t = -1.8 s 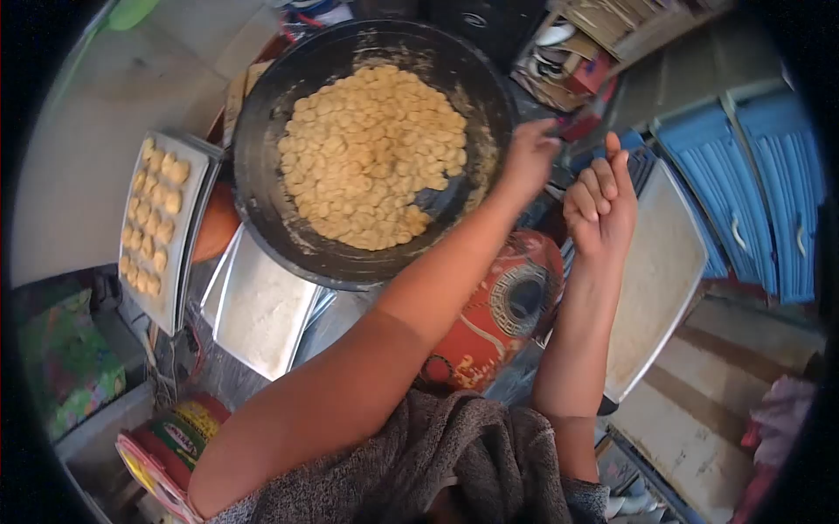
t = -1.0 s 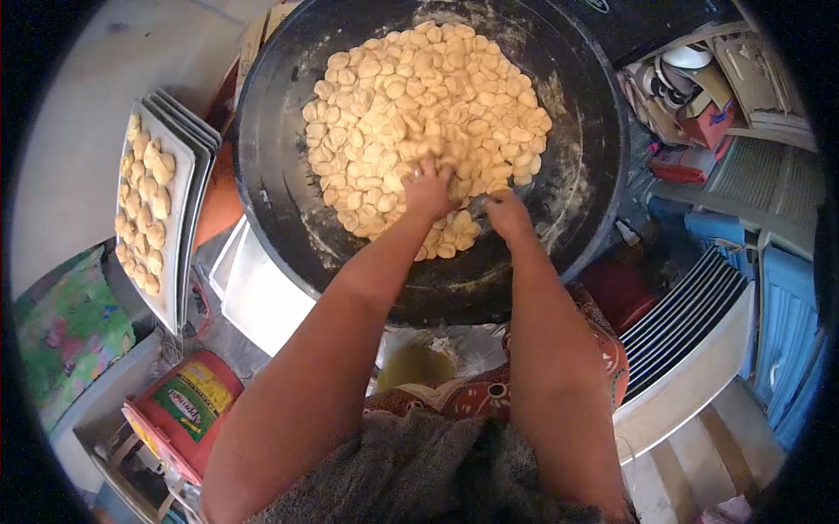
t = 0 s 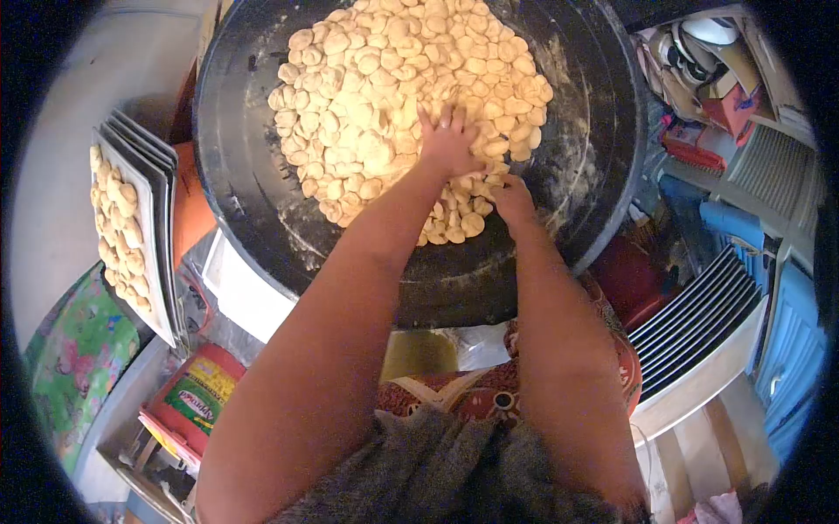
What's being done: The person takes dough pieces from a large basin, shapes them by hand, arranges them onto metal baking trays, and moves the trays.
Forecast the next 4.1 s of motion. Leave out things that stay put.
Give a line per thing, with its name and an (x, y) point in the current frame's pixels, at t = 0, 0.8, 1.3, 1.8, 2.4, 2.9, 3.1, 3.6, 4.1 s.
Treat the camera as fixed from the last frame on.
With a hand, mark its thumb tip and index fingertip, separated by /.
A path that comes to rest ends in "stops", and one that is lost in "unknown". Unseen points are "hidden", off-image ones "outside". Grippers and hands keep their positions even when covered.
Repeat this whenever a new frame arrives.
handful of dough pieces: hidden hidden hidden (465, 212) (458, 219) (469, 219) (474, 219) (493, 176) (691, 487)
left hand: (482, 169)/(475, 126) (435, 210)/(396, 209) (444, 205)/(403, 196) (474, 218)/(435, 198) (422, 201)/(400, 203) (464, 199)/(419, 198) (477, 202)/(441, 190) (510, 202)/(453, 141) (672, 512)/(711, 470)
right hand: (490, 188)/(504, 176) (478, 167)/(494, 163) (462, 177)/(462, 182) (467, 178)/(467, 187) (466, 178)/(474, 186) (462, 180)/(466, 184) (465, 187)/(474, 183) (495, 163)/(500, 135) (699, 500)/(725, 458)

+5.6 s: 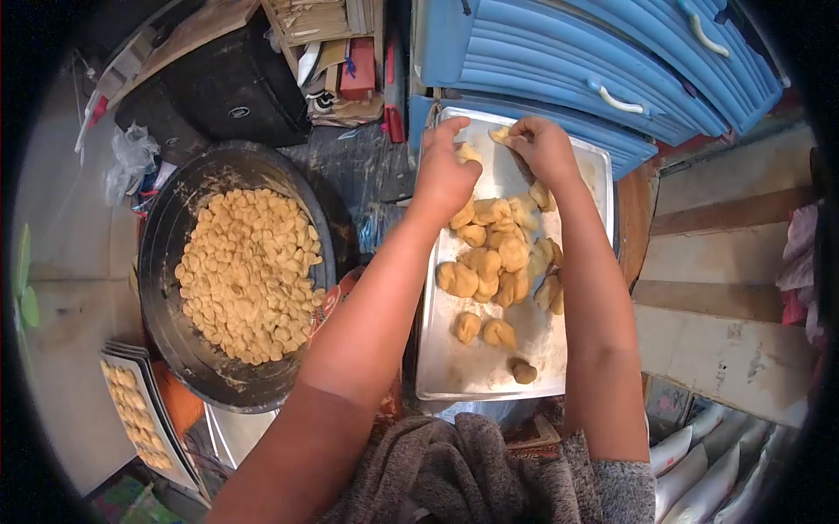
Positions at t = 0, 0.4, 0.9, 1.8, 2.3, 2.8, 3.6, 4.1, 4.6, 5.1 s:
pointed dough piece: (467, 153) (473, 145) (481, 135) stops
oblong dough piece: (499, 135) (482, 120) (506, 139) stops
dough piece: hidden hidden hidden hidden (554, 183) (544, 169) (568, 151) stops
left hand: (473, 169)/(460, 119) (469, 149)/(451, 117) (485, 171)/(488, 145) (490, 190)/(483, 174) (500, 193)/(500, 177) (536, 200)/(530, 173) (493, 182)/(490, 166) (495, 178)/(492, 156) (484, 182)/(486, 165) (475, 179)/(475, 165)
right hand: (513, 146)/(514, 131) (478, 128)/(485, 108) (512, 153)/(511, 126) (542, 203)/(529, 176) (559, 192)/(560, 171) (551, 172)/(547, 163) (576, 166)/(573, 146) (588, 178)/(590, 168) (566, 176)/(566, 143) (514, 176)/(507, 134)

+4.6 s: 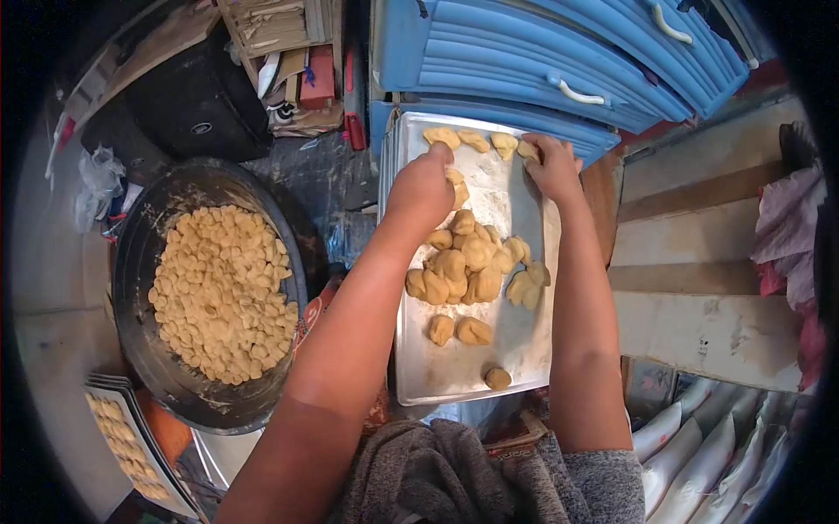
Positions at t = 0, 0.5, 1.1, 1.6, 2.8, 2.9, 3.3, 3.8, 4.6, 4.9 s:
dough piece: hidden hidden hidden hidden hidden (517, 250) (521, 248) (533, 202) (525, 177) (525, 177)
dough piece: hidden hidden hidden hidden hidden hidden hidden (538, 273) (544, 270) (551, 179)
left hand: (446, 184)/(447, 166) (437, 181)/(437, 167) (434, 185)/(434, 164) (441, 171)/(438, 154) (454, 191)/(470, 180) (451, 188)/(470, 177) (458, 183)/(473, 165) (509, 204)/(500, 175) (467, 221)/(465, 210) (464, 219)/(466, 202)
right hand: (528, 171)/(527, 139) (476, 175)/(467, 134) (495, 179)/(497, 161) (482, 143)/(478, 131) (497, 182)/(498, 176) (502, 175)/(508, 170) (521, 255)/(519, 236) (522, 215)/(527, 189) (538, 278)/(539, 263) (554, 184)/(558, 176)

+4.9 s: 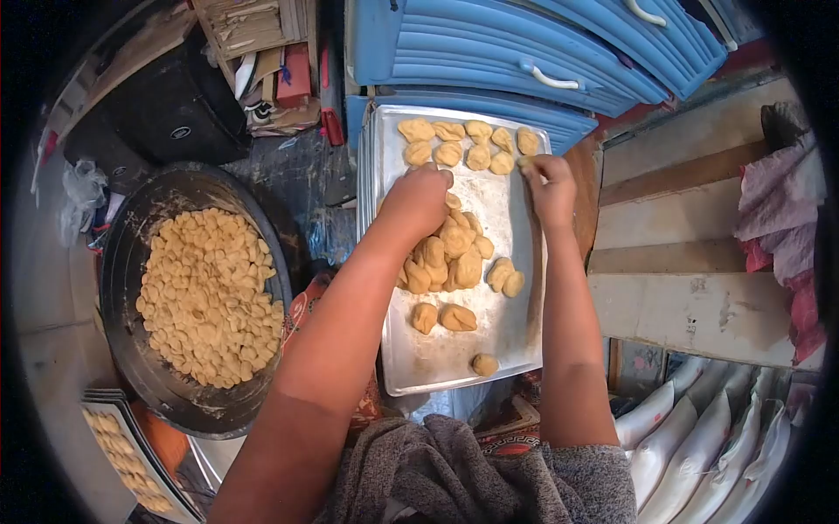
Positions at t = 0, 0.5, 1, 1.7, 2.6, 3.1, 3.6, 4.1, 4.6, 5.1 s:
dough piece: (451, 200) (431, 180) (425, 179) (429, 181) (444, 182) stops
dough piece: hidden hidden (398, 215) (474, 178) stops
dough piece: hidden hidden hidden (443, 210) (497, 186) stops
left hand: (441, 207)/(443, 190) (419, 191)/(419, 175) (393, 187)/(393, 177) (420, 181)/(426, 180) (442, 205)/(453, 192) (437, 189)/(448, 179) (400, 231)/(401, 206) (402, 231)/(413, 218) (410, 226)/(418, 214) (438, 210)/(444, 200)
right hand: (531, 168)/(535, 160) (448, 224)/(451, 210) (405, 223)/(408, 198) (446, 218)/(449, 197) (506, 186)/(507, 179) (530, 205)/(533, 189) (501, 199)/(505, 183) (442, 242)/(446, 220) (463, 228)/(468, 214) (480, 220)/(481, 197)

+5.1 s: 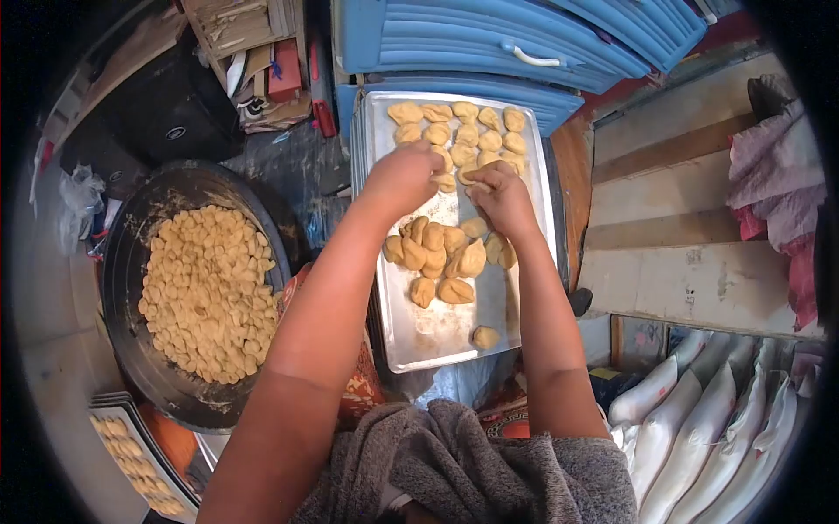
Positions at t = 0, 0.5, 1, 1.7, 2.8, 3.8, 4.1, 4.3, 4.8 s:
left hand: (429, 186)/(435, 176) (431, 193)/(438, 184) (405, 184)/(415, 174) (432, 188)/(428, 167) (444, 191)/(451, 174) (444, 190)/(451, 172) (444, 189)/(449, 172) stops
right hand: (471, 195)/(471, 172) (498, 186)/(506, 176) (480, 192)/(477, 178) (519, 186)/(519, 176) (509, 166)/(518, 153) (497, 173)/(494, 162) (486, 159)/(489, 146) (473, 166)/(471, 153) (489, 189)/(485, 175)

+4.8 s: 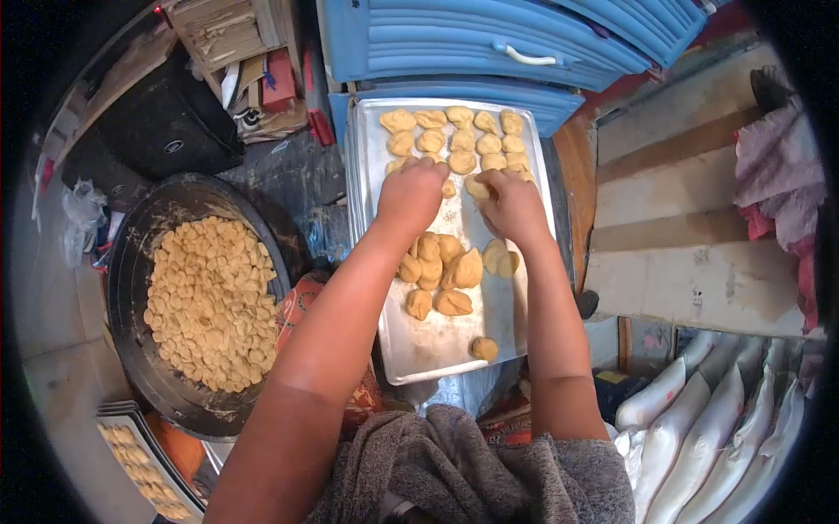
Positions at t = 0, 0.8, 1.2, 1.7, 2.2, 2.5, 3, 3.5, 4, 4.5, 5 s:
dough piece: (477, 187) hidden hidden (459, 167) (468, 180) stops
dough piece: hidden hidden hidden hidden hidden hidden (449, 207) (474, 217) (477, 213) stops
dough piece: (494, 255) hidden hidden hidden hidden hidden hidden hidden (497, 235) (500, 209) (502, 210)
left hand: (437, 195)/(438, 179) (395, 171)/(391, 158) (394, 173)/(393, 158) (392, 171)/(393, 155) (407, 189)/(411, 179) (405, 197)/(405, 194) (412, 218)/(419, 209) (439, 214)/(441, 208) (462, 218)/(468, 208) (465, 210)/(469, 196) (439, 195)/(439, 178)
right hand: (486, 196)/(481, 182) (437, 145)/(441, 130) (435, 176)/(449, 159) (452, 187)/(453, 174) (457, 239)/(454, 227) (432, 216)/(431, 208) (454, 216)/(460, 204) (474, 220)/(479, 209) (503, 244)/(506, 225) (504, 201)/(518, 190) (501, 268)/(509, 245)

